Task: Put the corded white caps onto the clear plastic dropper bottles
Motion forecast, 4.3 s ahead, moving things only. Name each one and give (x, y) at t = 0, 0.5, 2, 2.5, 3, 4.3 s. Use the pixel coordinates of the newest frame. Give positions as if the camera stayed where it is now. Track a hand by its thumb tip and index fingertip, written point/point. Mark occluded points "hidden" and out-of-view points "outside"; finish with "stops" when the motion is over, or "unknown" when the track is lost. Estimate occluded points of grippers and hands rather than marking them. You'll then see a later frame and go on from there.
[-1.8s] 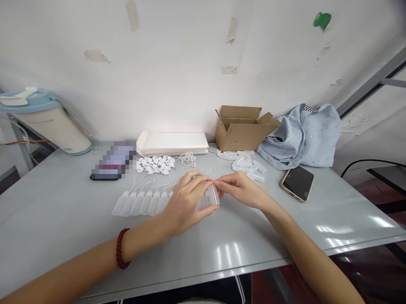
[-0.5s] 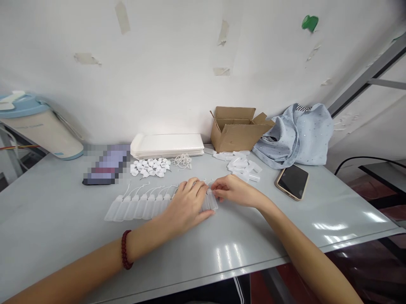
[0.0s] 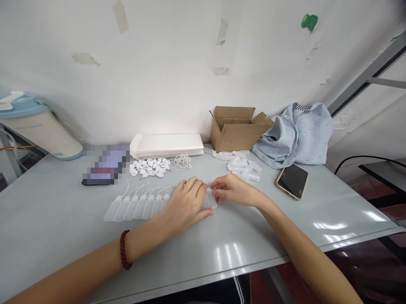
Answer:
clear dropper bottle: hidden (234, 168) (201, 193) (200, 193) (200, 192) (214, 189)
white corded cap: hidden hidden (190, 193) (193, 193) (198, 185) (212, 178)
left hand: (215, 211)/(207, 191) (183, 165)/(191, 168) (192, 189)/(192, 191) (192, 190)/(194, 193) (191, 198)/(193, 191) (219, 199)/(217, 182)
right hand: (215, 192)/(210, 194) (238, 166)/(232, 167) (200, 198)/(194, 190) (200, 198)/(192, 189) (202, 193)/(193, 185) (212, 184)/(205, 184)

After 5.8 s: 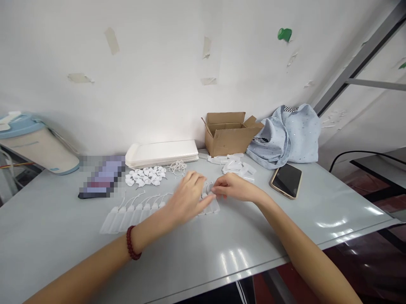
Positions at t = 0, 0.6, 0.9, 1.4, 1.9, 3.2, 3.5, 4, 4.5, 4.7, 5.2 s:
clear dropper bottle: hidden (228, 171) (227, 171) (227, 170) (233, 169) (193, 201) stops
white corded cap: hidden hidden (174, 157) (165, 174) (171, 185) (186, 200) (187, 200) (188, 203) (188, 203) (188, 203) (189, 198)
left hand: (212, 194)/(209, 185) (176, 163)/(181, 167) (173, 158)/(176, 159) (166, 176)/(165, 178) (171, 187)/(172, 189) (185, 199)/(183, 201) (183, 197)/(188, 202) (188, 202)/(190, 204) (187, 201)/(191, 200) (188, 203)/(189, 200) (187, 201)/(186, 195)
right hand: (214, 189)/(217, 198) (233, 172)/(224, 170) (235, 173)/(224, 170) (238, 172)/(224, 167) (242, 170)/(230, 166) (194, 204)/(189, 196) (192, 204)/(193, 196) (189, 208)/(190, 197) (188, 209)/(192, 197) (188, 209)/(192, 195) (190, 208)/(184, 194)

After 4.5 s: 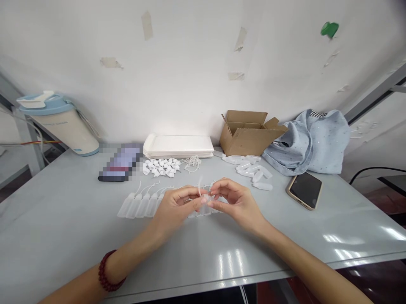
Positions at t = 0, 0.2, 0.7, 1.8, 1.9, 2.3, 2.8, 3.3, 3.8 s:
clear dropper bottle: (209, 200) (208, 200) (209, 197) (239, 198) (238, 199) (237, 202) (237, 204) (236, 201) (236, 201)
white corded cap: (204, 198) (204, 199) (205, 194) (236, 189) (236, 190) (234, 192) stops
left hand: (206, 197)/(209, 196) (208, 199)/(207, 196) (206, 196)/(204, 191) (239, 204)/(243, 194) (238, 205)/(242, 197) (235, 206)/(238, 201) (235, 209)/(238, 201) (200, 171)/(199, 170) (193, 170)/(193, 177)
right hand: (208, 205)/(212, 193) (208, 205)/(211, 192) (210, 204)/(204, 190) (241, 193)/(239, 196) (240, 196)/(239, 198) (240, 199)/(239, 202) (240, 198)/(240, 204) (235, 177)/(238, 186) (232, 172)/(230, 176)

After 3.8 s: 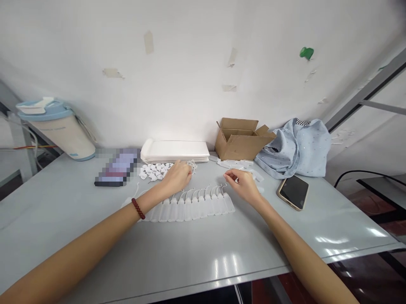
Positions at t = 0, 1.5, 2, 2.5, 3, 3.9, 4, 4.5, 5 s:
clear dropper bottle: hidden (196, 192) (197, 198) (199, 201) (201, 197) (190, 228) (176, 240) (124, 262) (120, 253)
white corded cap: hidden (184, 187) (193, 196) (194, 200) (200, 190) (190, 214) (177, 223) (132, 242) (129, 235)
left hand: (189, 174)/(189, 181) (186, 183)/(184, 179) (196, 196)/(195, 193) (199, 202)/(200, 204) (201, 203)/(196, 195) (188, 238)/(195, 218) (174, 249)/(179, 228) (119, 274)/(133, 242) (121, 267)/(129, 236)
right hand: (226, 175)/(224, 180) (201, 199)/(206, 192) (201, 206)/(208, 202) (200, 208)/(202, 197) (204, 197)/(198, 190) (192, 230)/(195, 218) (191, 232)/(192, 226) (199, 202)/(200, 208) (206, 192)/(207, 199)

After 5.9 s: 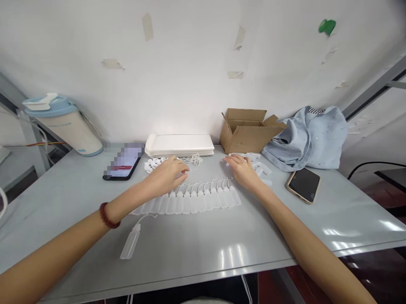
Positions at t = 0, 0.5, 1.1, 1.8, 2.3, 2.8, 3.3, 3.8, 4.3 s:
clear dropper bottle: hidden hidden hidden (209, 191) (204, 194) (204, 199) (205, 206) (201, 214) (151, 249)
white corded cap: hidden hidden (191, 152) (189, 194) (193, 194) (201, 193) (204, 193) (202, 200) (156, 229)
left hand: (188, 175)/(187, 176) (195, 170)/(191, 172) (194, 155)/(190, 159) (188, 191)/(185, 200) (190, 195)/(189, 205) (191, 201)/(201, 193) (201, 210)/(206, 194) (196, 219)/(205, 200) (143, 256)/(159, 229)
right hand: (235, 166)/(224, 162) (242, 171)/(226, 164) (236, 165)/(225, 162) (210, 196)/(203, 184) (208, 200)/(199, 189) (206, 205)/(201, 192) (208, 197)/(199, 191) (203, 214)/(190, 207) (205, 205)/(197, 199)

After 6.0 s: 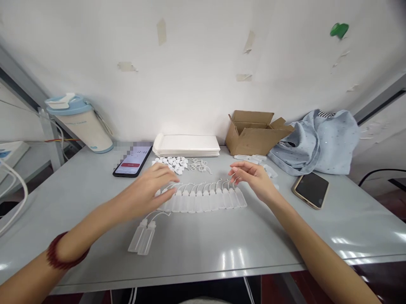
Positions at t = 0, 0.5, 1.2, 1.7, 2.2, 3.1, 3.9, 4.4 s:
clear dropper bottle: hidden hidden (248, 165) (248, 166) (225, 174) (212, 192) (210, 200) (211, 200)
white corded cap: hidden hidden (193, 159) (175, 164) (191, 178) (209, 188) (208, 196) (212, 189)
left hand: (175, 189)/(180, 185) (204, 169)/(203, 169) (193, 161)/(193, 162) (174, 164)/(175, 166) (190, 180)/(191, 182) (196, 197)/(212, 195) (207, 196)/(215, 199) (209, 208)/(215, 191)
right hand: (234, 168)/(231, 168) (244, 166)/(238, 165) (254, 166)/(246, 163) (253, 169)/(244, 165) (228, 178)/(224, 170) (213, 199)/(208, 187) (211, 207)/(206, 185) (209, 201)/(207, 189)

